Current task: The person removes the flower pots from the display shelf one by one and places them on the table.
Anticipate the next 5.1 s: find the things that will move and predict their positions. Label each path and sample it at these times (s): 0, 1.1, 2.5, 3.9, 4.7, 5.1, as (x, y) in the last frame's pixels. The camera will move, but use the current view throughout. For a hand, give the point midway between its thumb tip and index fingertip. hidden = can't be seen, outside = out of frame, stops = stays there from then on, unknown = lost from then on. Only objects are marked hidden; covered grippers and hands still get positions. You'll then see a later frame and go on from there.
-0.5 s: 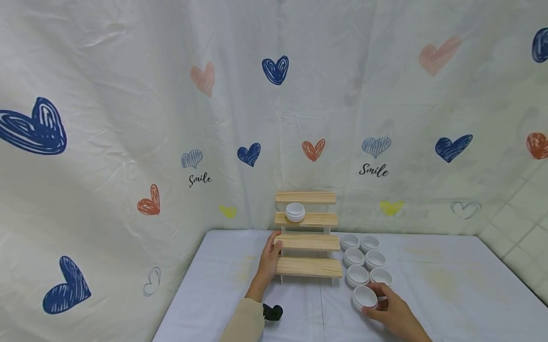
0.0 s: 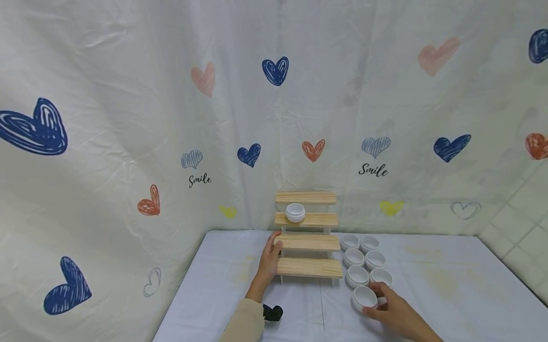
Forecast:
small white flower pot: (295, 213) (295, 213) (295, 213) (300, 216) (307, 220) (315, 226)
right hand: (373, 299) (328, 235) (305, 213) (306, 216) (314, 221) (322, 227)

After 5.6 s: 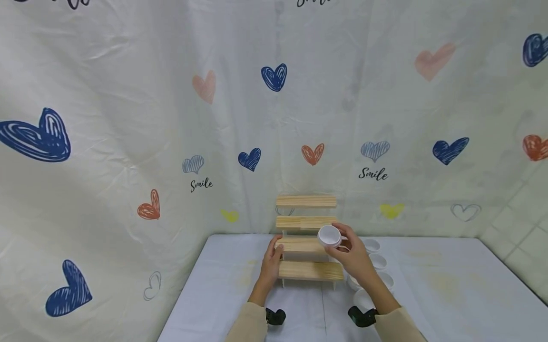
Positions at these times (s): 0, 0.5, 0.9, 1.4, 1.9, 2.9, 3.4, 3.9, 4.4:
small white flower pot: (330, 237) (340, 247) (348, 255) (357, 263) (368, 272) (390, 291) (393, 299) (393, 306) (392, 306)
right hand: (336, 237) (346, 247) (353, 254) (363, 262) (374, 272) (396, 291) (399, 296) (400, 304) (399, 306)

